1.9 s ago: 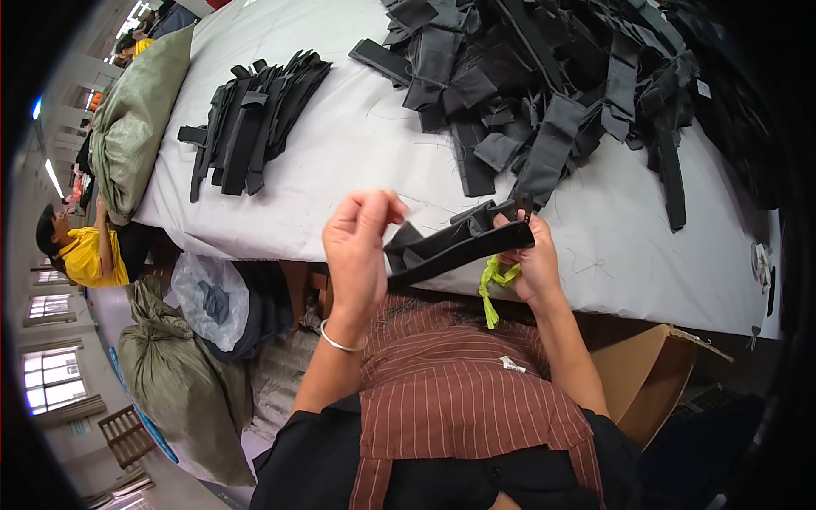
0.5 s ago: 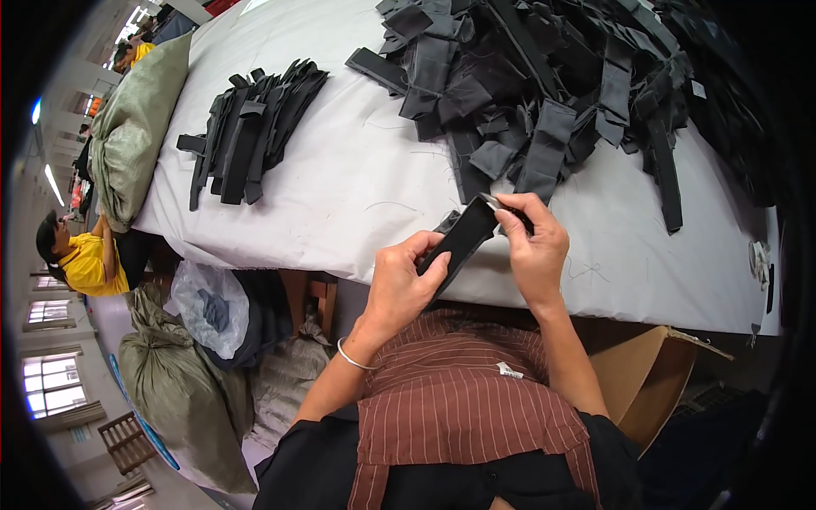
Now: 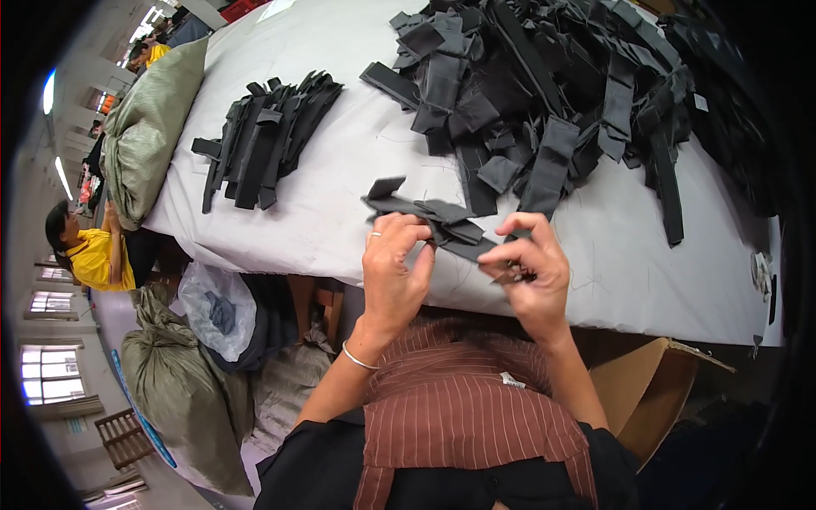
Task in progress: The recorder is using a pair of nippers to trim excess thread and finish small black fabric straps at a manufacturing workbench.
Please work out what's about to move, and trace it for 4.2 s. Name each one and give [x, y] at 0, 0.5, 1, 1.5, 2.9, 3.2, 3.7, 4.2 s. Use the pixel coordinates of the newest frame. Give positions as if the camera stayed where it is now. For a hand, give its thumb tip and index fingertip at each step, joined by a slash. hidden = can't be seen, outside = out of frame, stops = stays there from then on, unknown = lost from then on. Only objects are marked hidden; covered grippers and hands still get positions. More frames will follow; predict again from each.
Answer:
black fabric strap with loops: [444, 227] [459, 223] [466, 239] [462, 250] [462, 267] [460, 266] [474, 259] [477, 258]
thread nippers with neon yellow cord: [515, 269] [501, 272] [516, 230] [502, 238] [485, 248] [496, 236] stops
left hand: [428, 249]/[429, 235] [453, 259]/[454, 228] [450, 268]/[452, 228] [453, 239]/[459, 243] [457, 248]/[461, 256] [451, 245]/[454, 257] [454, 240]/[454, 257] [454, 239]/[455, 258]
right hand: [498, 266]/[485, 257] [473, 275]/[468, 259] [487, 226]/[486, 227] [476, 236]/[478, 231] [497, 249]/[491, 236] [506, 241]/[503, 229] [497, 249]/[503, 232] [500, 246]/[507, 229]

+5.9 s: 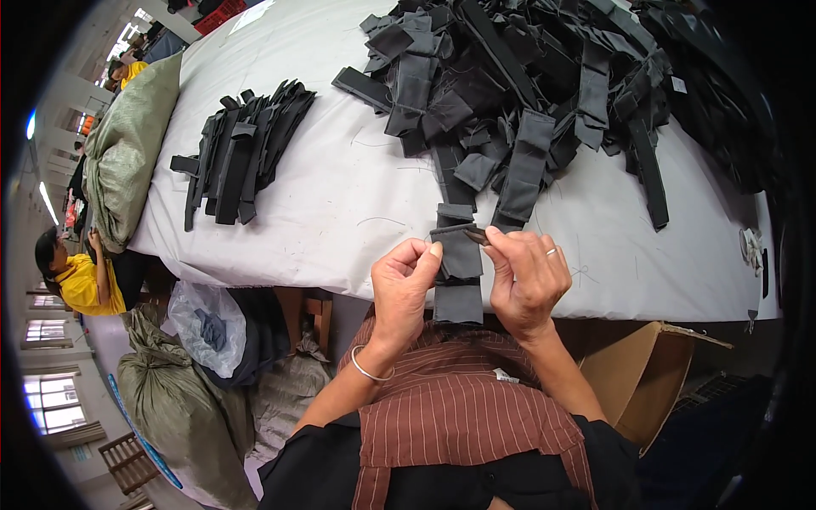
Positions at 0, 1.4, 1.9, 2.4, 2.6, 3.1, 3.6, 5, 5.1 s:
black fabric strap with loops: [456, 260] [454, 233] [459, 239] [445, 233] [445, 231] [457, 240] [464, 254] [451, 247] [450, 248]
thread nippers with neon yellow cord: [479, 236] [494, 277] [503, 246] [477, 291] [474, 289] [497, 244] [507, 251] [468, 264] [465, 266]
left hand: [437, 245]/[439, 260] [459, 271]/[446, 259] [453, 274]/[448, 266] [432, 257]/[434, 236] [431, 255]/[440, 232] [451, 270]/[455, 243] [439, 262]/[458, 256] [450, 280]/[448, 272] [449, 280]/[448, 274]
right hand: [485, 244]/[492, 231] [488, 280]/[493, 271] [484, 255]/[487, 241] [468, 290]/[459, 281] [465, 292]/[460, 279] [495, 250]/[496, 235] [490, 254]/[496, 246] [470, 270]/[473, 255] [466, 270]/[469, 255]

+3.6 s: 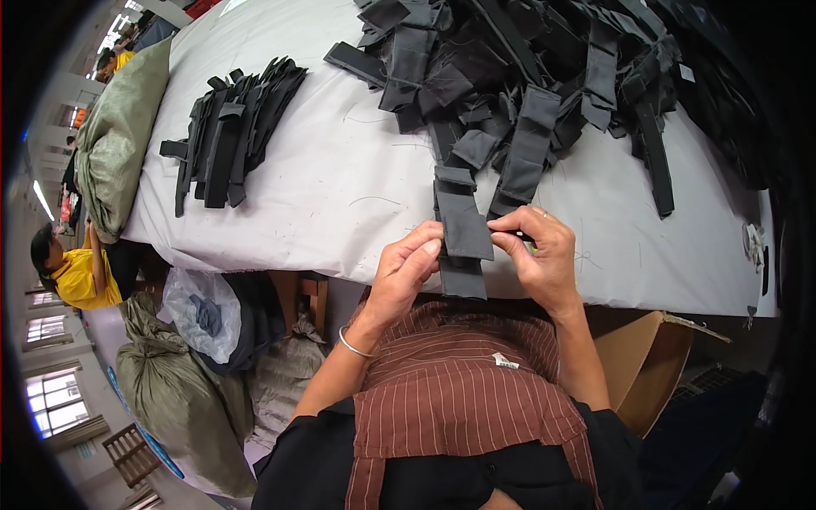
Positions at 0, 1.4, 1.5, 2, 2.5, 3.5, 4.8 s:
black fabric strap with loops: [463, 235] [449, 227] [448, 228] [446, 234] [451, 229] [437, 225] [425, 221]
thread nippers with neon yellow cord: [507, 233] [467, 246] [464, 248] [459, 251] [462, 248] [490, 236] [471, 255]
left hand: [436, 243]/[456, 237] [448, 262]/[446, 254] [447, 262]/[445, 256] [446, 267]/[443, 262] [449, 262]/[447, 251] [443, 259]/[438, 232] [426, 248]/[412, 225]
right hand: [490, 236]/[497, 227] [468, 252]/[472, 236] [464, 252]/[467, 236] [461, 252]/[466, 243] [463, 251]/[467, 236] [460, 235]/[471, 237] [460, 256]/[448, 235]

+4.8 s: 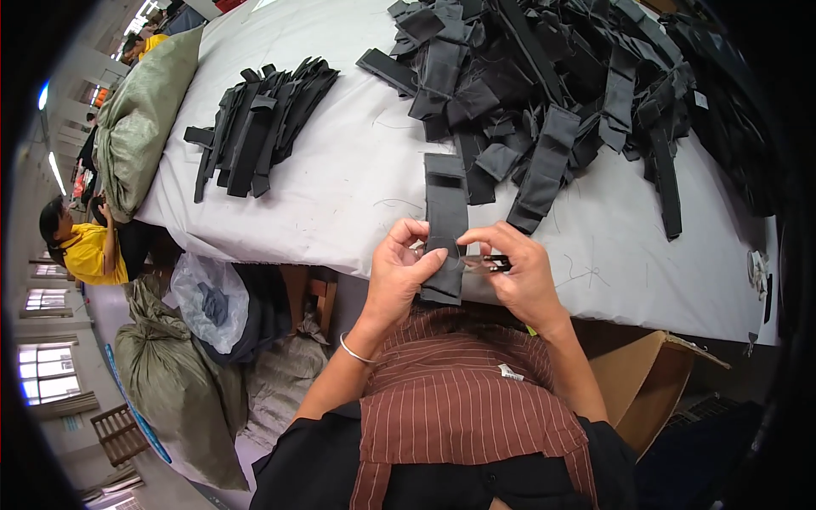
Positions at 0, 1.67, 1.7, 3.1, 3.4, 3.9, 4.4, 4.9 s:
black fabric strap with loops: [445, 227] [470, 242] [472, 242] [451, 255] [448, 262] [448, 259] [442, 244] [450, 252]
thread nippers with neon yellow cord: [487, 263] [488, 220] [488, 220] [518, 228] [499, 222] [506, 222] [478, 235] [506, 244]
left hand: [444, 253]/[433, 230] [457, 265]/[456, 248] [458, 267]/[458, 252] [451, 239]/[441, 205] [447, 238]/[450, 214] [452, 239]/[446, 210] [451, 225]/[432, 201] [458, 235]/[445, 214]
right hand: [477, 263]/[467, 241] [474, 229]/[481, 214] [472, 228]/[478, 216] [485, 236]/[494, 214] [486, 225]/[487, 209] [489, 227]/[496, 211] [463, 248]/[474, 212] [496, 252]/[503, 234]

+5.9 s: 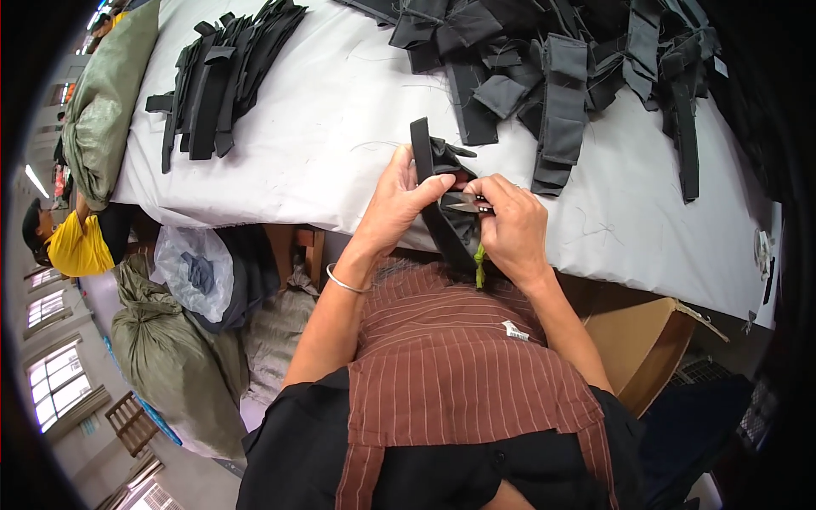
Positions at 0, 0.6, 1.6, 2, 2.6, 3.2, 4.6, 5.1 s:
thread nippers with neon yellow cord: [474, 205] [512, 202] [489, 224] [506, 218] [497, 245] [600, 238] hidden [482, 202]
right hand: [484, 205]/[475, 195] [506, 211]/[515, 183] [493, 227]/[496, 219] [499, 221]/[507, 211] [505, 244]/[500, 241] [596, 230]/[598, 229] [471, 227]/[482, 224] [483, 215]/[491, 205]

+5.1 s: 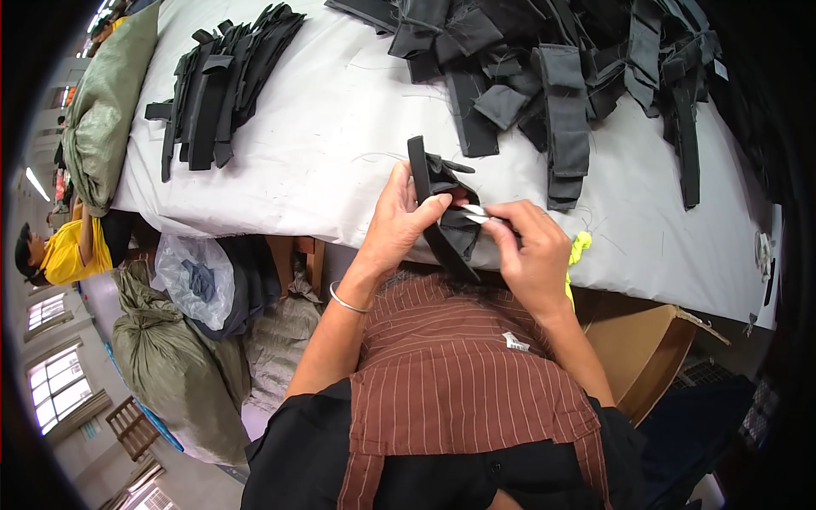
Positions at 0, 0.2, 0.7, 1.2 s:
black fabric strap with loops: [446, 214] [441, 212] [413, 195] [417, 196]
thread nippers with neon yellow cord: [485, 215] [506, 219] [504, 219] [510, 235]
left hand: [448, 195]/[439, 166] [441, 195]/[432, 166] [416, 173]/[401, 148] [418, 172]/[404, 151]
right hand: [485, 228]/[494, 218] [488, 230]/[494, 201] [480, 222]/[478, 196] [473, 227]/[472, 230]

